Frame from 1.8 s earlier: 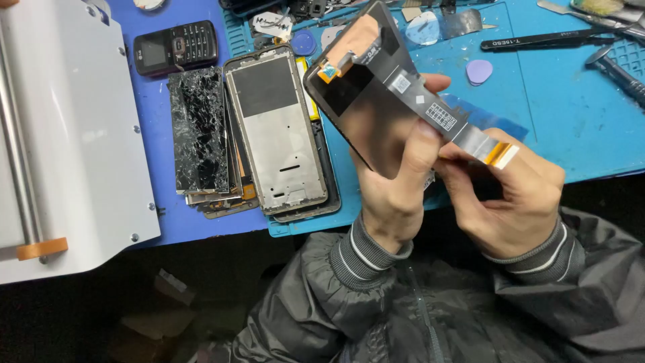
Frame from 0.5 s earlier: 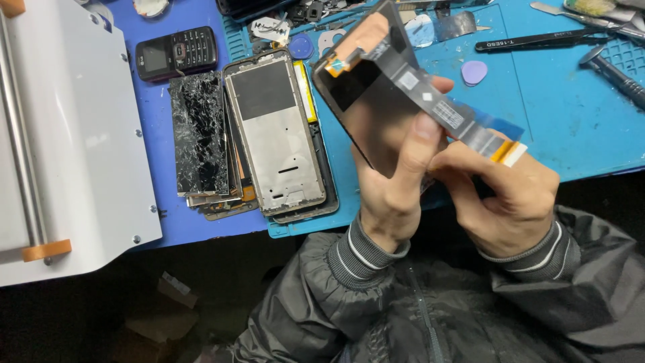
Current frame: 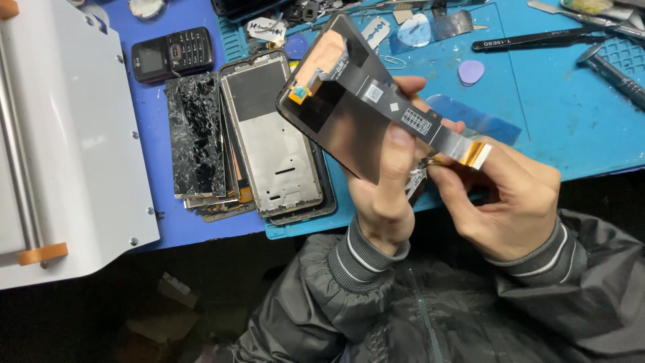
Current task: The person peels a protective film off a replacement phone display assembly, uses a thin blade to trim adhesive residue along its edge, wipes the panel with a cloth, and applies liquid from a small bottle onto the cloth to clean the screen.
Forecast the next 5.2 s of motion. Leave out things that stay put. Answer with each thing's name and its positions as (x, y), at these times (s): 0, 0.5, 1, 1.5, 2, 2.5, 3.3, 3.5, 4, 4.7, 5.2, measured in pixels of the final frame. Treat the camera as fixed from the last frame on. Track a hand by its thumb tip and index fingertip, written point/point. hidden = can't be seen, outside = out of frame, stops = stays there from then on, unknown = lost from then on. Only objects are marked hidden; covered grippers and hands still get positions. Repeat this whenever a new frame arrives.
phone display assembly with flex cable: (361, 109) (381, 104) (352, 115) (376, 105) (341, 116) (364, 108) (345, 120) (359, 109) (360, 105) (341, 128) (353, 111)
left hand: (405, 132)/(385, 77) (425, 129)/(421, 85) (393, 133)/(404, 80) (422, 130)/(419, 90) (378, 129)/(395, 78) (409, 132)/(413, 86) (389, 141)/(395, 83) (402, 132)/(410, 88) (387, 124)/(404, 80) (390, 157)/(393, 90) (388, 130)/(401, 83)
right hand: (440, 170)/(446, 157) (445, 166)/(434, 157) (437, 167)/(448, 158) (443, 168)/(429, 152) (437, 165)/(447, 154) (434, 169)/(430, 158) (432, 167)/(441, 158) (431, 165)/(429, 158) (442, 166)/(432, 163) (427, 170)/(426, 163) (425, 170)/(423, 168)

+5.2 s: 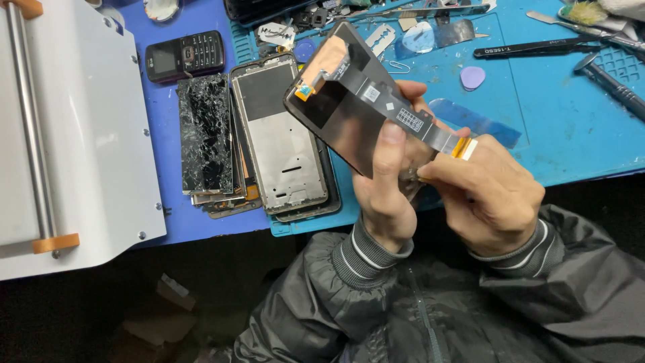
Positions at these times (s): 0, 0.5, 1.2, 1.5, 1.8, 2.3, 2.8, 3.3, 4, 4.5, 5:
phone display assembly with flex cable: (360, 112) (345, 156) (359, 119) (357, 118) (337, 144) (353, 133) (341, 134) (357, 121) (360, 118) (376, 112) (347, 118)
razor blade with yellow taped edge: hidden (439, 157) (441, 157) (441, 157) (442, 157) (446, 156) (451, 154) (462, 146) (478, 135) (485, 129) hidden
left hand: (393, 130)/(406, 86) (395, 181)/(386, 104) (406, 147)/(418, 93) (393, 137)/(407, 91) (373, 163)/(374, 98) (410, 161)/(408, 97) (371, 144)/(390, 88) (400, 146)/(405, 88) (391, 145)/(394, 67) (403, 107)/(397, 52) (391, 121)/(390, 64)
right hand: (428, 171)/(427, 168) (440, 184)/(446, 162) (433, 168)/(432, 161) (441, 166)/(440, 162) (442, 168)/(450, 157) (429, 175)/(430, 164) (452, 168)/(461, 155) (433, 175)/(429, 164) (475, 147)/(491, 131) (481, 142)/(499, 130) (436, 161)/(448, 156)

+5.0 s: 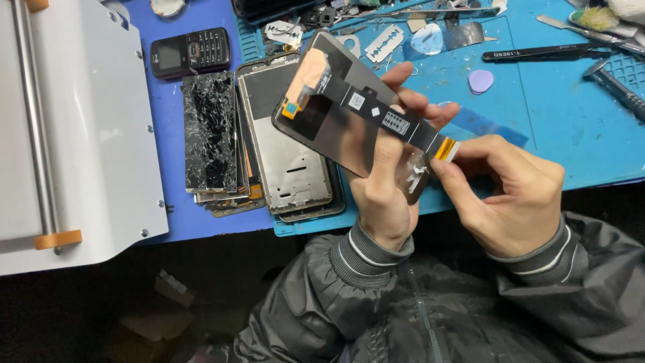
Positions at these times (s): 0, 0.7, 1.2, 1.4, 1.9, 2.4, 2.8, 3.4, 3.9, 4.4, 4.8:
phone display assembly with flex cable: (355, 119) (354, 130) (359, 122) (351, 134) (363, 117) (362, 120) (352, 137) (368, 113) (346, 149) (353, 125) (342, 138)
razor blade with yellow taped edge: hidden hidden (457, 150) hidden hidden hidden hidden (414, 189) (426, 177) (439, 165) (448, 155)
left hand: (400, 123)/(400, 67) (412, 125)/(417, 98) (400, 118)/(411, 86) (399, 130)/(401, 93) (418, 136)/(413, 89) (405, 133)/(418, 87) (403, 138)/(403, 96) (412, 134)/(413, 86) (397, 170)/(392, 100) (403, 148)/(410, 92) (375, 147)/(385, 94)
right hand: (441, 164)/(454, 160) (432, 175)/(434, 165) (459, 160)/(466, 150) (446, 175)/(446, 162) (436, 178)/(426, 171) (453, 165)/(464, 153) (434, 177)/(439, 160) (428, 181)/(418, 178) (440, 183)/(444, 160) (428, 181)/(421, 172) (448, 164)/(455, 154)

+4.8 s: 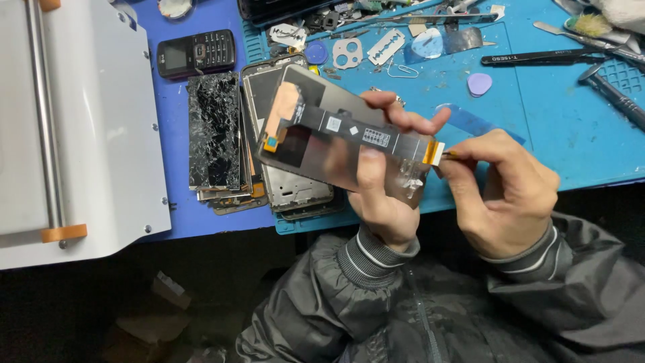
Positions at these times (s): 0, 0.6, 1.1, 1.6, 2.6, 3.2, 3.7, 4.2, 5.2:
phone display assembly with flex cable: (345, 138) (346, 134) (356, 129) (345, 143) (353, 125) (344, 144) (345, 137) (347, 130) (341, 131)
razor blade with yellow taped edge: (448, 156) (443, 163) (438, 168) (421, 172) hidden (429, 167) (433, 161) (437, 156) (436, 155)
left hand: (376, 147)/(387, 95) (385, 150)/(390, 93) (372, 143)/(401, 88) (376, 157)/(385, 96) (407, 119)/(376, 69) (395, 132)/(361, 84) (403, 129)/(371, 78) (399, 123)/(371, 74) (385, 124)/(356, 75)
right hand: (448, 165)/(455, 155) (422, 181)/(418, 176) (444, 170)/(453, 160) (430, 181)/(434, 175) (431, 172)/(438, 163) (435, 175)/(441, 166) (426, 180)/(423, 169) (441, 165)/(448, 155) (442, 166)/(451, 154)

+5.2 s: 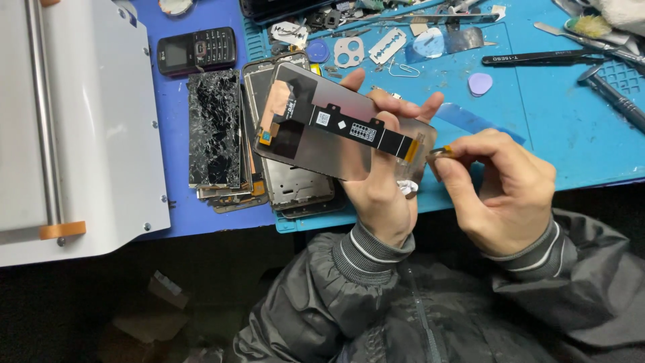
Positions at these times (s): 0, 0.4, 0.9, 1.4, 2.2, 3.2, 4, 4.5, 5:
phone display assembly with flex cable: (345, 129) (341, 136) (352, 127) (349, 124) (353, 116) (369, 125) (375, 123) (378, 136) (388, 133)
razor blade with yellow taped edge: (439, 154) (414, 172) (435, 162) (457, 152) (521, 150) stops
left hand: (390, 123)/(360, 73) (395, 128)/(357, 75) (403, 131)/(376, 73) (363, 123)/(359, 65) (386, 116)/(363, 55) (393, 118)/(382, 57) (395, 124)/(394, 55) (360, 135)/(404, 62) (424, 125)/(417, 75)
right hand: (445, 165)/(454, 154) (423, 183)/(432, 179) (417, 187)/(407, 178) (458, 161)/(466, 149) (433, 201)/(436, 158) unknown

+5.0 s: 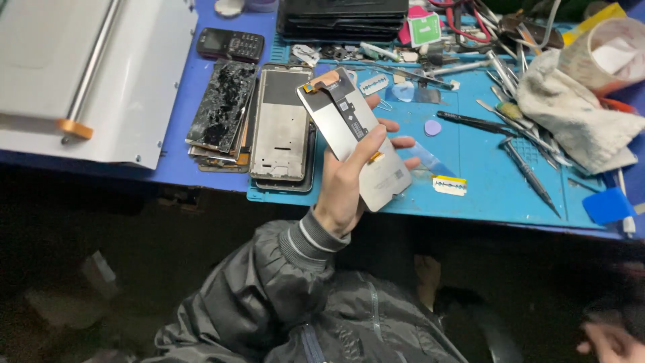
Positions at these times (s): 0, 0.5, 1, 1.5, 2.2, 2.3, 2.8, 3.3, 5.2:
phone display assembly with flex cable: (355, 139) (338, 192) (350, 193) (381, 210) (384, 190) (382, 192) (375, 184) (373, 190) (384, 186)
razor blade with yellow taped edge: (450, 186) (448, 175) (483, 163) (488, 164) (495, 167) stops
left hand: (379, 135)/(384, 106) (314, 157)/(377, 171) (334, 168)/(388, 175) (359, 176)/(406, 181) (363, 149)/(379, 126) (366, 143)/(377, 127) (355, 131)/(359, 122) (357, 129)/(361, 121) (367, 118)/(378, 89)

